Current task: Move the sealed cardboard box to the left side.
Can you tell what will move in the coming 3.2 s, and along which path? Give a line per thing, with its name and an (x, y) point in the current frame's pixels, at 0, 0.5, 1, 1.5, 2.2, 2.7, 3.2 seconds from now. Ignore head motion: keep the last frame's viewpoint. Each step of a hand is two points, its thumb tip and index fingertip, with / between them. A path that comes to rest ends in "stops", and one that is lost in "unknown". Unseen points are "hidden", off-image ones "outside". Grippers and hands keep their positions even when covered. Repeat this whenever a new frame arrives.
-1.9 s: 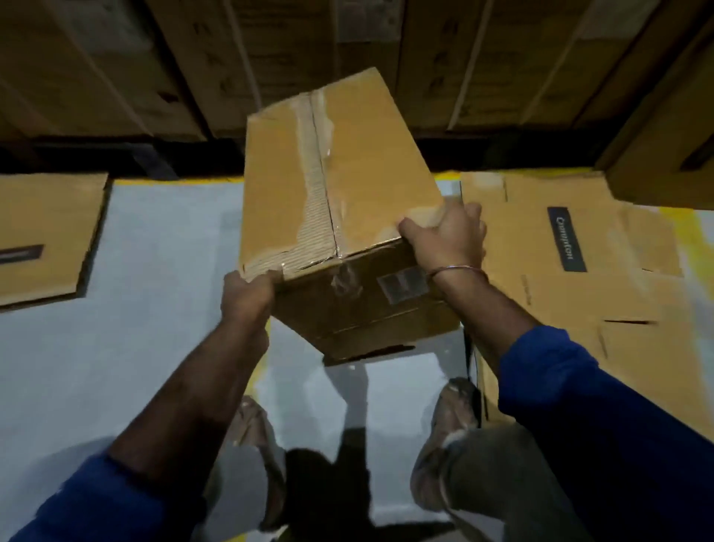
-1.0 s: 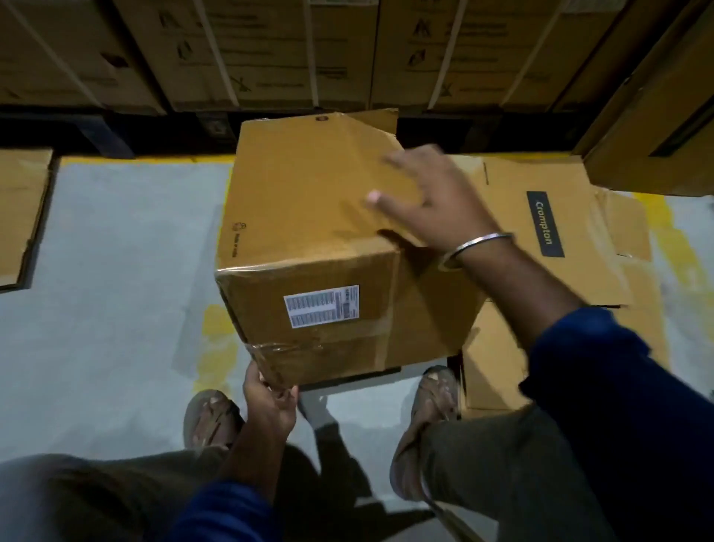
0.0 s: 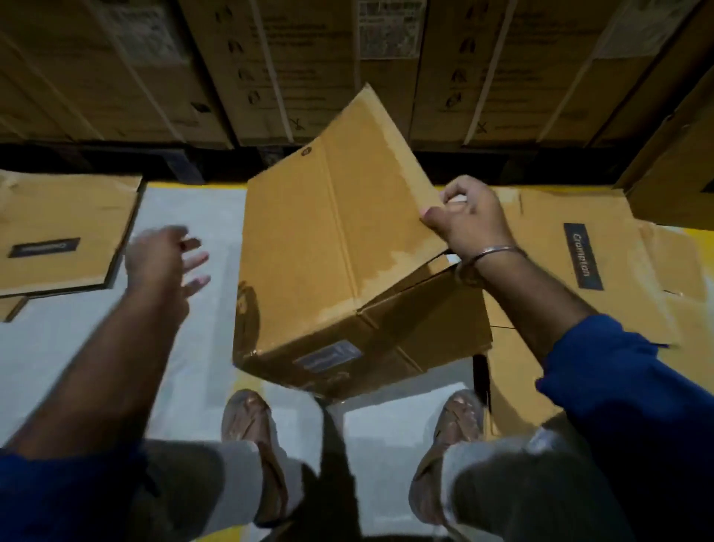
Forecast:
cardboard box with orange sticker: (351, 257) (315, 285) (326, 272) (339, 289) (330, 289) (333, 297) (341, 296)
left hand: (191, 236)/(197, 235) (276, 277)/(267, 288) (247, 305)/(245, 289) (236, 305)/(237, 288) (237, 310)/(230, 288) (242, 308)/(237, 290) (312, 348)/(312, 311)
right hand: (419, 213)/(437, 207) (280, 344)/(279, 317) (388, 321)/(373, 269) (409, 362)/(409, 341) (350, 227)/(344, 184) (359, 294)/(358, 265) (385, 229)/(381, 221)

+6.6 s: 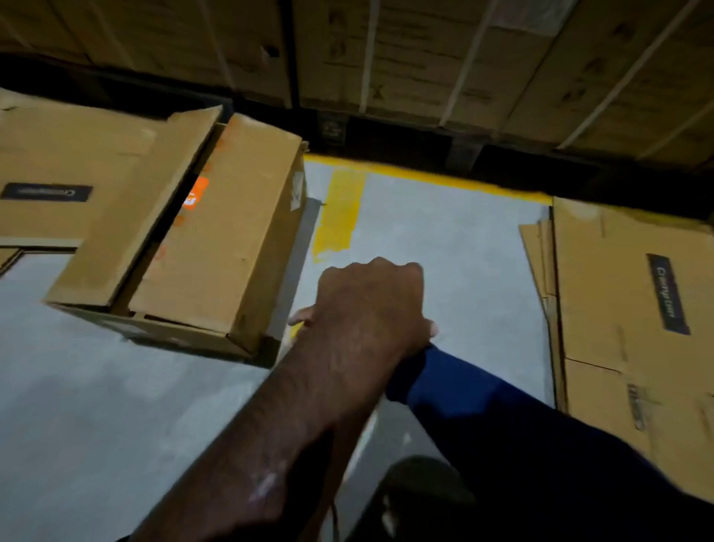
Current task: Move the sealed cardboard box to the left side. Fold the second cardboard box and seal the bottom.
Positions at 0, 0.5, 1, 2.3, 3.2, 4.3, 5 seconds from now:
long Crompton cardboard box: (636, 346) (636, 346) (636, 346) (668, 310) (652, 184) (460, 267) (475, 304)
left hand: (435, 311)/(408, 277) (569, 424)/(541, 376) (602, 421)/(567, 387) (663, 381)/(530, 349) (483, 243)/(484, 228) (399, 308)/(440, 213) (389, 319)/(392, 331)

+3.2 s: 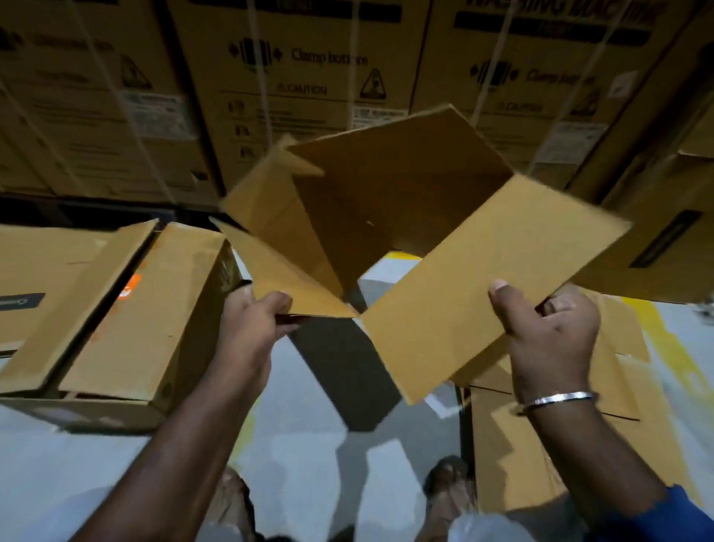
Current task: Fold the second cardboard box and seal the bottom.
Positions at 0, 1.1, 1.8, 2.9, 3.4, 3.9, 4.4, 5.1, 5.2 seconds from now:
long Crompton cardboard box: (413, 246) (330, 317) (346, 344) (343, 326) (348, 341) (342, 340) (343, 339) (351, 353) (354, 354)
left hand: (283, 294)/(286, 285) (258, 348)/(271, 279) (252, 357)/(254, 366) (248, 366)/(263, 319) (239, 402)/(265, 359) (264, 381)/(266, 350) (270, 383)/(267, 354) (275, 368)/(263, 351) (278, 367)/(263, 354)
right hand: (499, 280)/(516, 298) (371, 344)/(397, 296) (465, 378)/(438, 366) (401, 378)/(400, 368) (387, 400)/(391, 378) (376, 399)/(389, 372) (373, 401)/(379, 377) (359, 235)/(361, 188) (364, 231)/(366, 194)

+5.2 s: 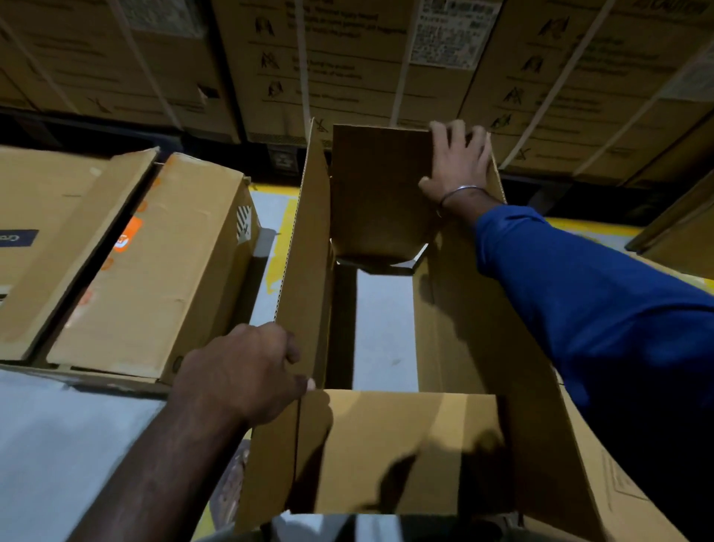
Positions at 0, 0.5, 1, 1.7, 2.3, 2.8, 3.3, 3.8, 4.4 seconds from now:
long Crompton cardboard box: (396, 335) (396, 336) (424, 345) (408, 344) (407, 335) (407, 336) (403, 344) (402, 337) (398, 335)
left hand: (321, 379)/(299, 353) (334, 381)/(308, 348) (386, 412)/(384, 306) (359, 393)/(356, 294) (407, 476)/(417, 407) (432, 421)/(433, 388) (397, 382)/(334, 307) (382, 433)/(375, 361) (385, 441)/(368, 361)
right hand: (428, 184)/(436, 130) (409, 271)/(409, 229) (473, 260)/(478, 217) (494, 406)/(508, 312) (510, 403)/(518, 305) (426, 430)/(442, 341) (441, 431)/(467, 346) (439, 429)/(469, 348) (432, 433)/(463, 348)

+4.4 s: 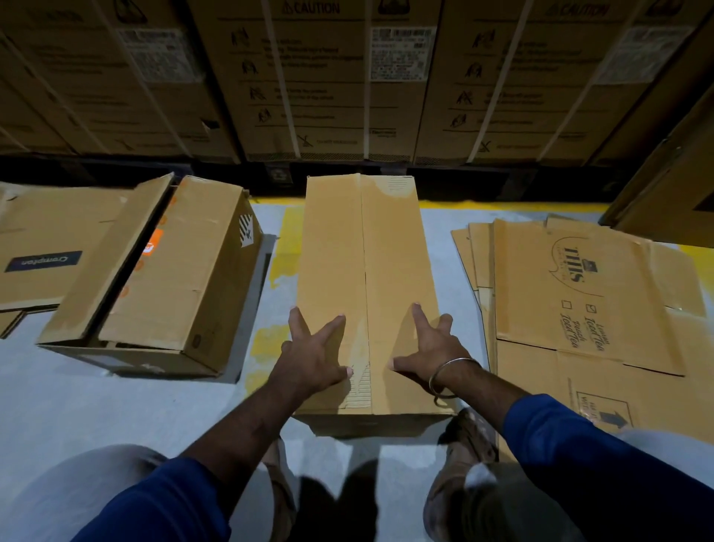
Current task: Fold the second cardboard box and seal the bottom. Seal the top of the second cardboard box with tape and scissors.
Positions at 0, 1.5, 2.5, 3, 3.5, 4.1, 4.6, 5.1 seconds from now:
purple-handled scissors: hidden hidden hidden hidden outside (428, 262) (428, 215) (399, 200)
roll of clear tape: hidden outside outside outside outside (310, 328) (372, 319) (376, 322)
left hand: (353, 374)/(339, 316) outside outside outside outside (311, 284)/(310, 290) (380, 290)/(377, 287) (398, 315)/(379, 306)
right hand: (391, 367)/(416, 302) (18, 477)/outside outside outside outside (408, 284)/(420, 287) (407, 254)/(423, 229) (385, 236)/(403, 209)

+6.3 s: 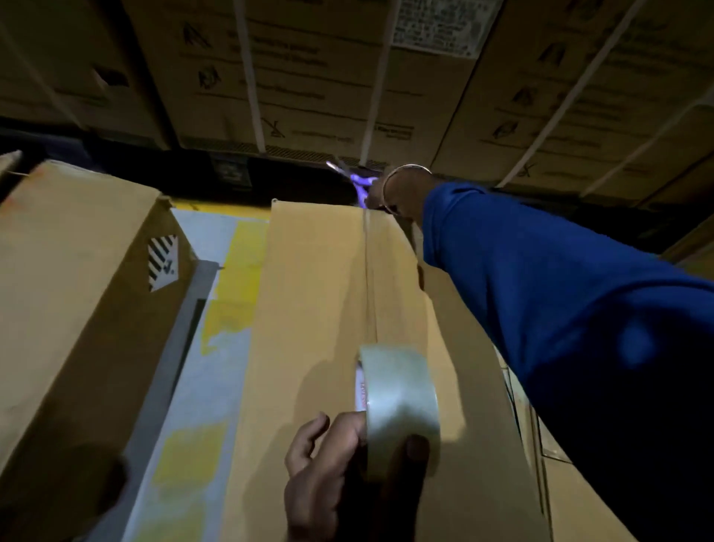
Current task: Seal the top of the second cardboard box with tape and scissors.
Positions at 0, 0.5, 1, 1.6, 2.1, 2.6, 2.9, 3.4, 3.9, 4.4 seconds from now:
purple-handled scissors: hidden (387, 139) (392, 242) (393, 285) (382, 293) (381, 322) (420, 480) (410, 484) outside outside
roll of clear tape: hidden (400, 411) (420, 427) outside outside outside outside outside outside outside

